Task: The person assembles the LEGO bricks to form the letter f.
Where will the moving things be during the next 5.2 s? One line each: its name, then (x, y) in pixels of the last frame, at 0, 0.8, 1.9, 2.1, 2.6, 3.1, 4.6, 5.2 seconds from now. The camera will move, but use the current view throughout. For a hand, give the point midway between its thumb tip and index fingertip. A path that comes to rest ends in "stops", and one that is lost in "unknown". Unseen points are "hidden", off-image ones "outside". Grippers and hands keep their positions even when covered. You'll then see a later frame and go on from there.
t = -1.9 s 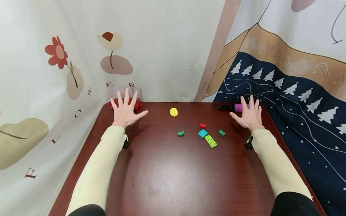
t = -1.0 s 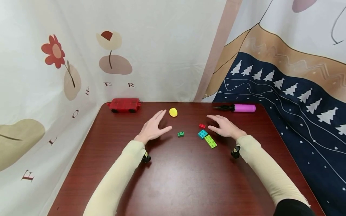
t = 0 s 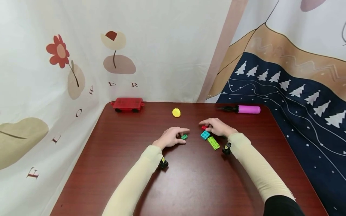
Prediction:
small red LEGO brick: (204, 128) (206, 126) (187, 131) stops
right hand: (198, 127) (199, 128) (181, 132) stops

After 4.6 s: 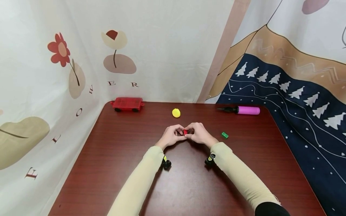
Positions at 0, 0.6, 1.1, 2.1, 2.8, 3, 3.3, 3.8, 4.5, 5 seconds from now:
long lime green LEGO brick: (214, 144) (214, 144) (214, 144) (214, 143) (213, 133) (207, 132) (198, 130) (189, 133) stops
right hand: (180, 133) (180, 133) (201, 132) (209, 144) (206, 133) (201, 132) (193, 131) (183, 134) stops

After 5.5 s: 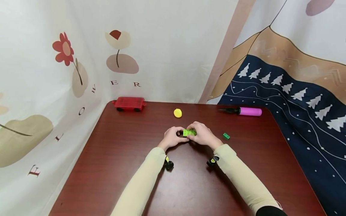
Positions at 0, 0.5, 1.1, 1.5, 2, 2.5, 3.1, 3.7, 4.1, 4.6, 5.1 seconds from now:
small green LEGO brick: (226, 136) (226, 136) (226, 136) (226, 136) (226, 136) (226, 136) (226, 136) (227, 136) (226, 136) (219, 133) (208, 130)
right hand: (183, 133) (182, 133) (182, 132) (190, 128) (201, 130) (208, 132) (215, 133) (221, 137) (220, 135) (213, 133) (201, 131)

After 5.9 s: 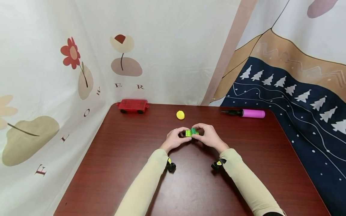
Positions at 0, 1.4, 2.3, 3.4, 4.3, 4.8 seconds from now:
square turquoise LEGO brick: (208, 138) (208, 138) (208, 138) (208, 138) (208, 136) (204, 129)
right hand: (187, 132) (185, 132) (185, 132) (205, 131) (202, 136) (198, 129)

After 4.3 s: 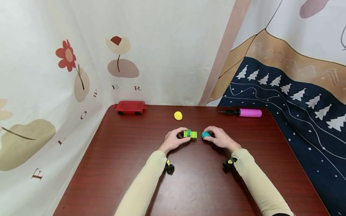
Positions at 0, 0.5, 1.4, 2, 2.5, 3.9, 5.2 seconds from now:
square turquoise LEGO brick: (206, 136) (202, 129) (192, 129) (192, 130) (192, 130) (192, 130) (191, 126)
right hand: (199, 136) (196, 130) (185, 130) (185, 130) (184, 131) (184, 130) (185, 124)

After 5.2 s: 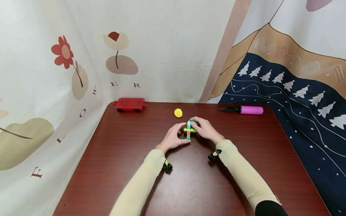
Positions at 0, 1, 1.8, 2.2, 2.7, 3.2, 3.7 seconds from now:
left hand: (184, 132) (182, 134) (182, 134) (182, 135) (168, 118) (136, 101) (136, 100)
right hand: (185, 122) (184, 125) (185, 125) (185, 126) (203, 115) (234, 100) (238, 101)

